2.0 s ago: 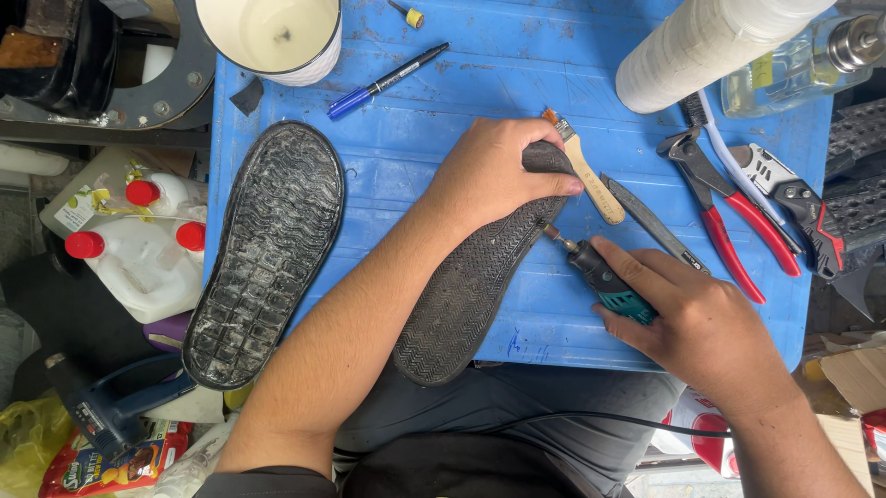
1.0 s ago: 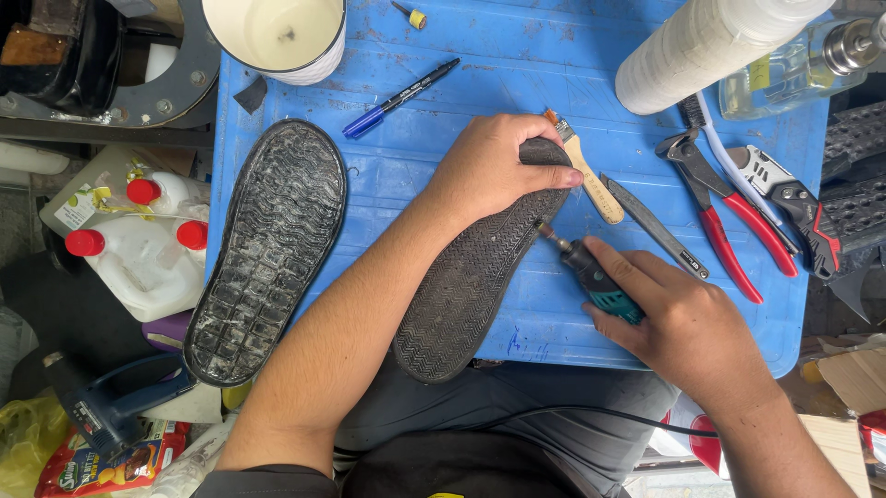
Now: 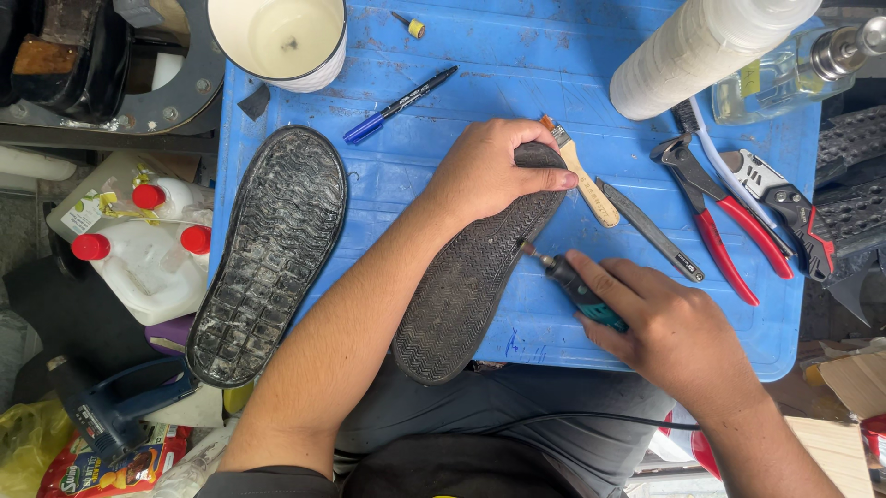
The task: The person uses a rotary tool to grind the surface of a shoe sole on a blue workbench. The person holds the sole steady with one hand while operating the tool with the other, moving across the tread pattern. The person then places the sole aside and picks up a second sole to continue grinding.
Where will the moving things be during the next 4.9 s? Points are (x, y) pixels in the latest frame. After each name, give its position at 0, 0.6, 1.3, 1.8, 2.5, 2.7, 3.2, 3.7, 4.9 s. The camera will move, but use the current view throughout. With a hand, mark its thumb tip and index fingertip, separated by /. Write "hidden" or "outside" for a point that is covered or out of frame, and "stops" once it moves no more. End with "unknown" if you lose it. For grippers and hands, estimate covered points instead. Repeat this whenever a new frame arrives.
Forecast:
teal rotary tool: (587, 296) (584, 298) (599, 288) (590, 265) (573, 279) (575, 277) (576, 280) (573, 285) (582, 278)
left hand: (577, 183)/(560, 161) (576, 182)/(560, 160) (553, 172)/(540, 123) (537, 186)/(526, 137) (539, 171)/(527, 152) (537, 166)/(530, 152) (536, 169)/(532, 156) (535, 171)/(533, 156) (539, 163)/(535, 150)
right hand: (589, 329)/(572, 255) (585, 330)/(565, 253) (587, 324)/(580, 245) (581, 299)/(565, 226) (565, 315)/(536, 238) (566, 315)/(538, 238) (568, 316)/(545, 241) (566, 323)/(542, 247) (567, 314)/(553, 235)

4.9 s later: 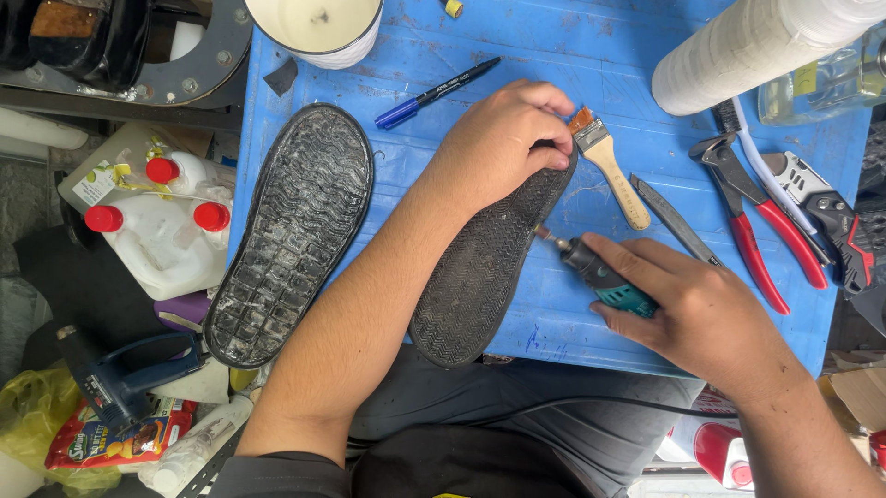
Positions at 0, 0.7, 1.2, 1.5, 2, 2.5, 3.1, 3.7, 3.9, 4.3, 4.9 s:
teal rotary tool: (612, 282) (613, 273) (588, 298) (588, 300) (585, 304) (596, 287) (590, 301) (576, 314) (583, 300) (583, 304) (597, 299)
black rubber shoe sole: (491, 252) (517, 200) (512, 197) (513, 195) (513, 193) (512, 193) (514, 190) (516, 190) (517, 190) (517, 190) (515, 173)
left hand: (572, 161)/(570, 147) (492, 303)/(472, 224) (497, 297)/(457, 215) (497, 298)/(459, 219) (497, 298)/(461, 227) (497, 296)/(463, 237) (497, 297)/(465, 247) (496, 295)/(452, 265) (497, 295)/(453, 269) (497, 295)/(453, 271) (510, 282)/(461, 252)
right hand: (593, 317)/(585, 236) (594, 303)/(595, 222) (572, 330)/(560, 250) (573, 331)/(559, 248) (571, 336)/(553, 252) (580, 320)/(570, 233) (571, 336)/(559, 252) (562, 349)/(548, 263) (570, 333)/(561, 251) (572, 333)/(559, 252) (579, 337)/(573, 253)

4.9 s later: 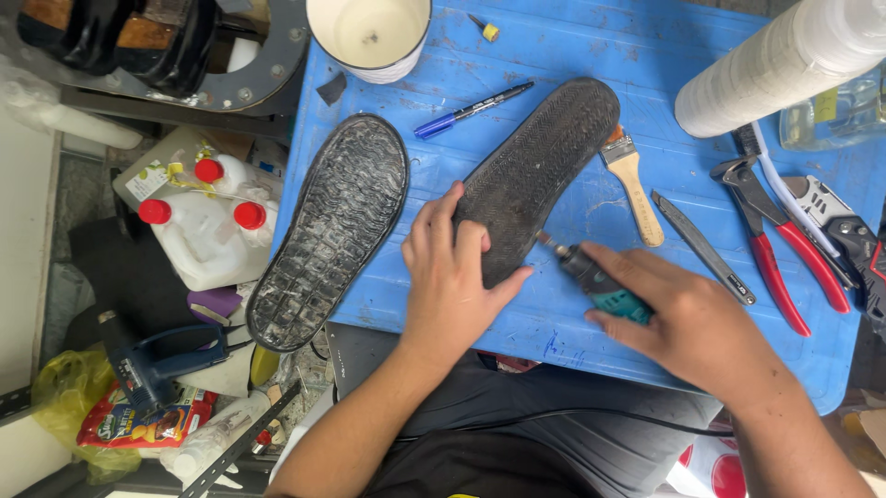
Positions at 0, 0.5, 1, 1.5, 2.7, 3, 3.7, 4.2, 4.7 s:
teal rotary tool: (608, 289) (629, 257) (613, 250) (599, 277) (585, 297) (589, 293) (592, 290) (641, 286) (623, 278)
black rubber shoe sole: (533, 174) (528, 150) (531, 152) (528, 151) (531, 153) (533, 148) (530, 138) (517, 134) (515, 137)
left hand: (526, 277)/(482, 245) (534, 180)/(491, 149) (566, 157)/(538, 95) (566, 153)/(536, 94) (566, 154)/(539, 94) (572, 166)/(537, 83) (566, 146)/(525, 69) (469, 285)/(560, 187) (479, 279)/(558, 189)
right hand: (591, 327)/(586, 246) (609, 287)/(619, 208) (597, 283)/(588, 207) (581, 313)/(563, 235) (571, 328)/(550, 253) (572, 323)/(558, 248) (576, 320)/(566, 247) (625, 323)/(616, 246) (602, 312)/(590, 234)

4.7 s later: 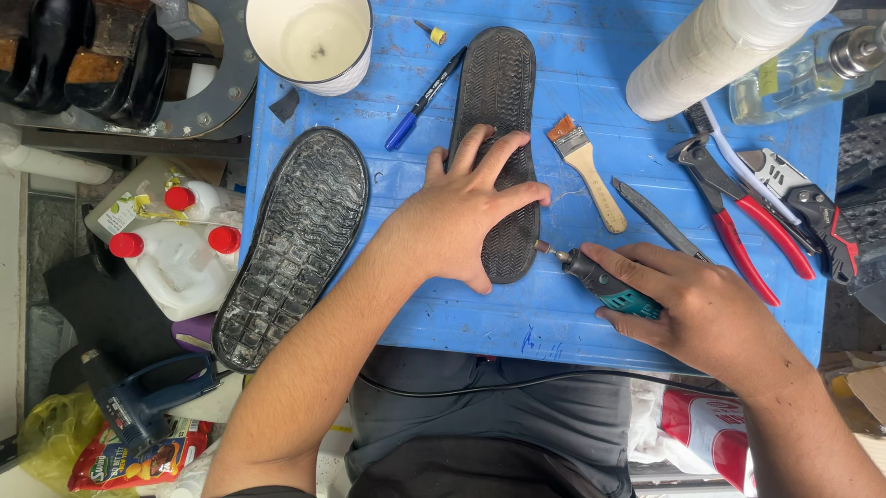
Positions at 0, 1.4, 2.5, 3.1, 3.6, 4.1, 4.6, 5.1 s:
teal rotary tool: (615, 288) (614, 292) (620, 299) (676, 301) (663, 299) (654, 301) (647, 308) (650, 310)
left hand: (472, 296)/(542, 201) (486, 289)/(543, 189) (500, 288)/(547, 178) (546, 303)/(568, 173) (513, 286)/(574, 183) stops
right hand: (597, 323)/(578, 246) (599, 330)/(590, 252) (598, 336)/(594, 254) (649, 334)/(659, 247) (641, 335)/(648, 253) (630, 336)/(634, 254) (625, 342)/(625, 262) (625, 346)/(627, 262)

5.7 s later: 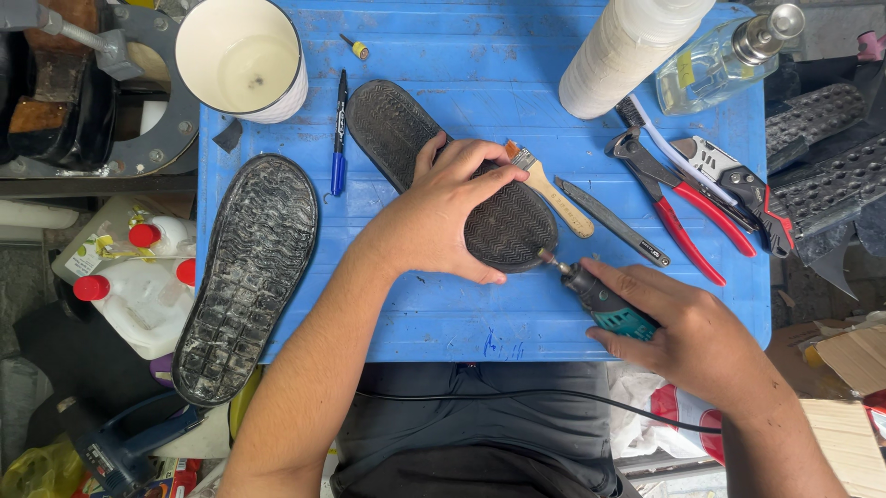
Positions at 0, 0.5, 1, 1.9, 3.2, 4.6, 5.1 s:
teal rotary tool: (611, 306) (651, 280) (642, 283) (641, 277) (617, 276) (621, 268) (623, 268)
black rubber shoe sole: (450, 176) (455, 199) (454, 201) (453, 199) (452, 201) (455, 194) (456, 195)
left hand: (494, 288)/(527, 178) (540, 275)/(533, 168) (540, 266)/(528, 164) (544, 268)/(526, 165) (514, 256)/(506, 144) (519, 250)/(511, 173) (519, 249)/(507, 172)
right hand: (595, 344)/(587, 263) (628, 314)/(627, 236) (622, 318)/(614, 237) (621, 312)/(622, 231) (603, 310)/(601, 230) (611, 302)/(603, 225) (607, 299)/(607, 220)

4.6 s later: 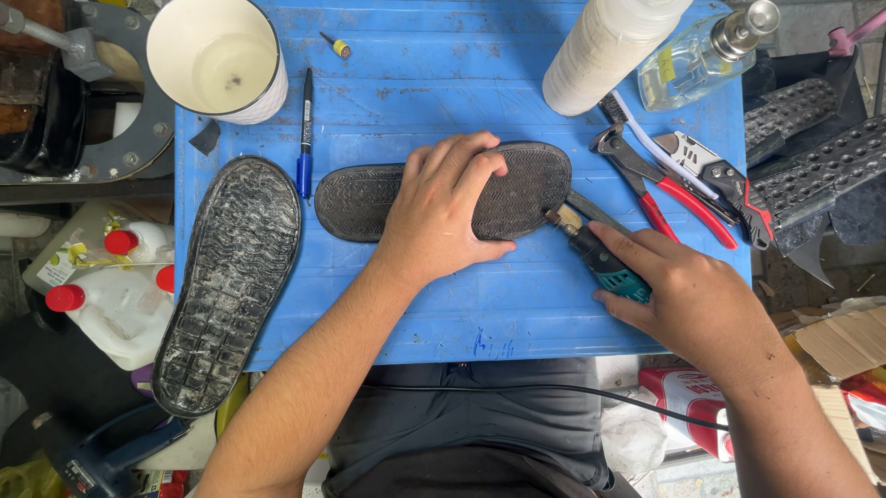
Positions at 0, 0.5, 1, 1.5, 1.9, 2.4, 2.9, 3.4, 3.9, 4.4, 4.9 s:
teal rotary tool: (612, 267) (614, 267) (604, 274) (605, 268) (619, 272) (512, 188) (534, 186) (530, 188) (524, 196) (540, 188) (496, 196)
black rubber shoe sole: (444, 195) (445, 196) (444, 203) (445, 204) (450, 209) (417, 226) (417, 226) (417, 226) (417, 226) (391, 228) (354, 261)
left hand: (510, 251)/(500, 173) (510, 250)/(496, 172) (515, 245)/(491, 172) (519, 243)/(490, 173) (525, 243)/(487, 156) (511, 315)/(472, 273) (505, 330)/(478, 275) (511, 331)/(485, 273) (449, 302)/(458, 283) (423, 280)/(373, 203) (303, 253)/(314, 231)
right hand: (603, 301)/(593, 223) (598, 298)/(597, 219) (592, 309)/(587, 233) (589, 299)/(588, 220) (598, 306)/(601, 225) (530, 154)/(486, 94) (565, 154)/(527, 118) (555, 155)/(520, 111) (555, 166)/(516, 115) (573, 167)/(538, 116) (489, 153)/(481, 95)

